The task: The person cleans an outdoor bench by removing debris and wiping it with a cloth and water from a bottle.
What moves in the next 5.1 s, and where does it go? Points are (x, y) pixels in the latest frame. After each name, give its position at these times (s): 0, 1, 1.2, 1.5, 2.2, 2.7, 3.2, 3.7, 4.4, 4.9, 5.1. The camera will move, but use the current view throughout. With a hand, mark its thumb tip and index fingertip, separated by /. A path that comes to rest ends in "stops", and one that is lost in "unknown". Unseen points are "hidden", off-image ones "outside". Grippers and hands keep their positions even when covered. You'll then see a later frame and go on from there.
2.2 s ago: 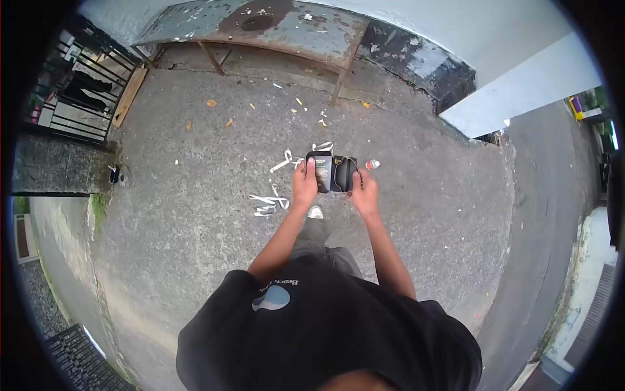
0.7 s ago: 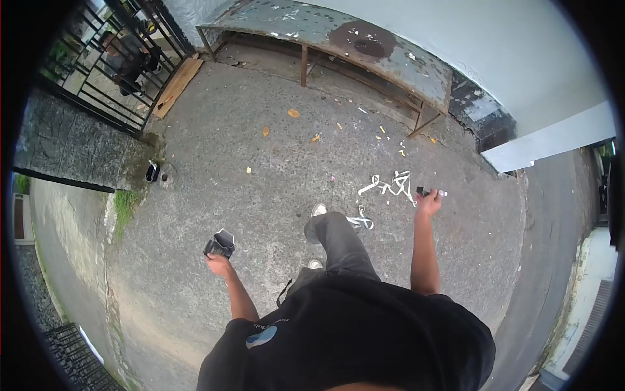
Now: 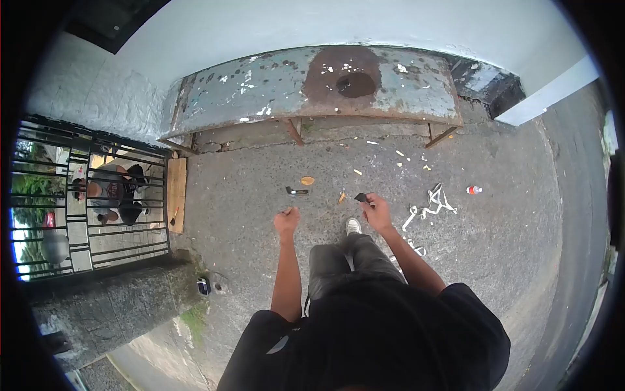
black cardboard pack: (297, 191) (325, 141) (325, 141) (325, 141) hidden hidden hidden hidden hidden hidden hidden
narrow black cardboard strip: (362, 198) (305, 116) (329, 106) (345, 86) (347, 85) (350, 80) (347, 84) (348, 78) (347, 75) (351, 82) (358, 75)
left hand: (298, 208)/(294, 216) (298, 104)/(299, 123) (286, 94)/(285, 103) (289, 97)/(273, 103) (289, 97)/(273, 103) unknown
right hand: (364, 202)/(367, 199) (303, 118)/(308, 114) (330, 106)/(333, 104) (347, 86)/(347, 83) (349, 82)/(350, 83) (351, 79)/(352, 81) (349, 81)/(350, 82) (351, 78)/(351, 78) (349, 73)/(349, 72) (352, 79)/(351, 78) (359, 73)/(360, 73)

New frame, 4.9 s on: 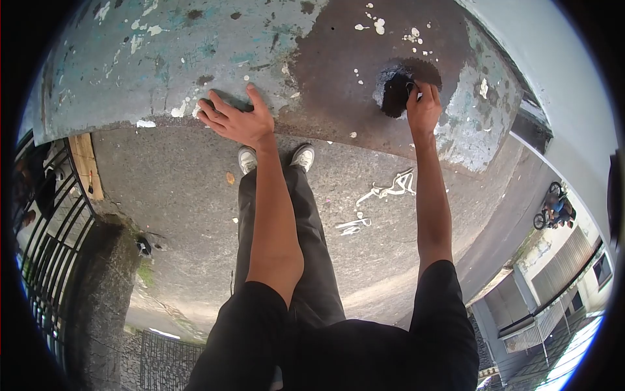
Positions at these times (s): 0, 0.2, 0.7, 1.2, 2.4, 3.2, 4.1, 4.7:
narrow black cardboard strip: (411, 89) (429, 77) (426, 81) (411, 77) (407, 82) (418, 75) (397, 98) (393, 102)
right hand: (417, 86)/(416, 82) (434, 77)/(434, 75) (426, 80)/(428, 79) (413, 80)/(413, 78) (411, 82)/(412, 75) (423, 72)/(421, 66) (409, 90)/(408, 85) (404, 95)/(400, 91)

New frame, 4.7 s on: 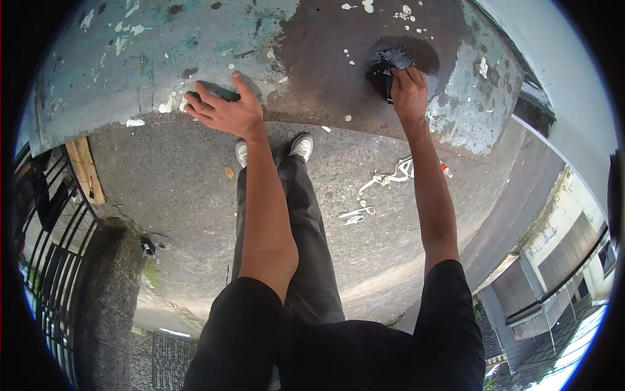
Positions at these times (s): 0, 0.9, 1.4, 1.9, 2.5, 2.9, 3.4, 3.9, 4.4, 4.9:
black cardboard pack: hidden hidden hidden hidden hidden hidden hidden (304, 102) (297, 102) (299, 160)
narrow black cardboard strip: (389, 84) (384, 76) (376, 78) (407, 72) (392, 86) (385, 92) (389, 154) (370, 136) stops
left hand: (240, 73)/(197, 84) (240, 72)/(198, 84) (241, 72)/(198, 84) (239, 73)/(197, 84) (242, 72)/(199, 83) (244, 73)/(199, 84) (245, 76)/(198, 86) (237, 80)/(190, 86) (273, 155)/(267, 147) (305, 147)/(300, 142)
right hand: (399, 74)/(395, 70) (395, 63)/(391, 58) (386, 65)/(380, 61) (417, 63)/(420, 62) (419, 88)/(418, 92) (418, 105)/(417, 106) (409, 170)/(407, 168) (318, 127)/(324, 123) (304, 101)/(305, 99) (306, 154)/(305, 150)

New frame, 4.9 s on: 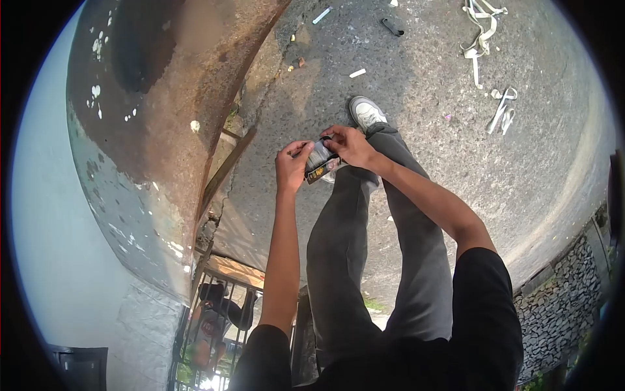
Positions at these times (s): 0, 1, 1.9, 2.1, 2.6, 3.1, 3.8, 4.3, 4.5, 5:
black cardboard pack: (321, 161) (284, 329) hidden hidden hidden hidden hidden hidden hidden hidden
left hand: (310, 142)/(307, 140) (254, 290)/(267, 281) unknown
right hand: (326, 143)/(325, 139) (313, 301)/(299, 278) unknown

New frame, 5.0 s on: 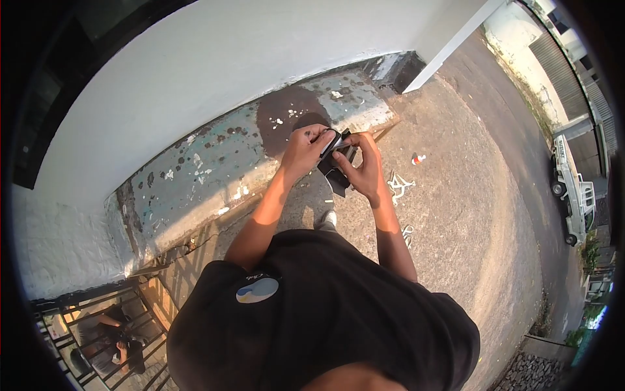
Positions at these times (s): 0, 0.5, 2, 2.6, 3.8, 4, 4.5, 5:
black cardboard pack: (336, 162) (323, 150) (306, 174) (297, 179) (307, 237) (295, 232) stops
white cardboard piece with black border: hidden hidden (351, 164) (347, 167) (331, 187) (327, 152) (311, 117) (305, 122)
left hand: (332, 135)/(334, 137) (305, 126)/(305, 130) (326, 164)/(324, 155) (324, 165)/(320, 155) (302, 208)/(298, 207) (276, 188)/(276, 195) (247, 164)/(244, 177) (246, 164)/(245, 176)
right hand: (340, 153)/(347, 142) (348, 166)/(353, 162) (356, 159)/(361, 151) (340, 160)/(345, 165) (332, 184)/(332, 183) (327, 150)/(329, 150) (311, 115)/(314, 115) (307, 119)/(309, 119)

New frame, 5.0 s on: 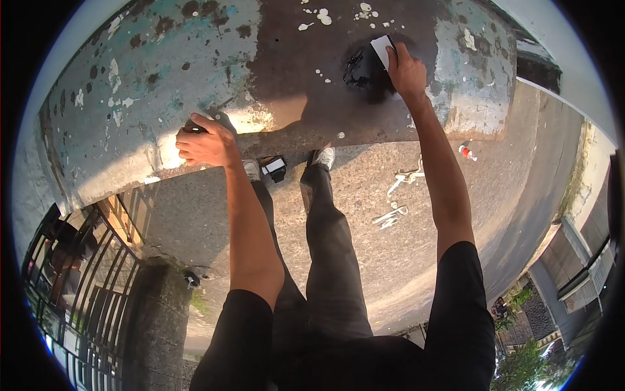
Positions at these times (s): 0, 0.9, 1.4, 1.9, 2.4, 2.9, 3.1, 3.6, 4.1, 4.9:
white cardboard piece with black border: (384, 51) (388, 47) (366, 58) (363, 54) (359, 59) (355, 53) (350, 68) (388, 48) (379, 51) (353, 57)
right hand: (391, 49)/(396, 50) (391, 50)/(394, 50) (371, 56)/(376, 57) (371, 52)/(366, 47) (372, 56)/(361, 51) (368, 55)/(356, 49) (362, 65)/(352, 59) (389, 42)/(397, 45) (376, 49)/(386, 55) (357, 50)/(368, 55)

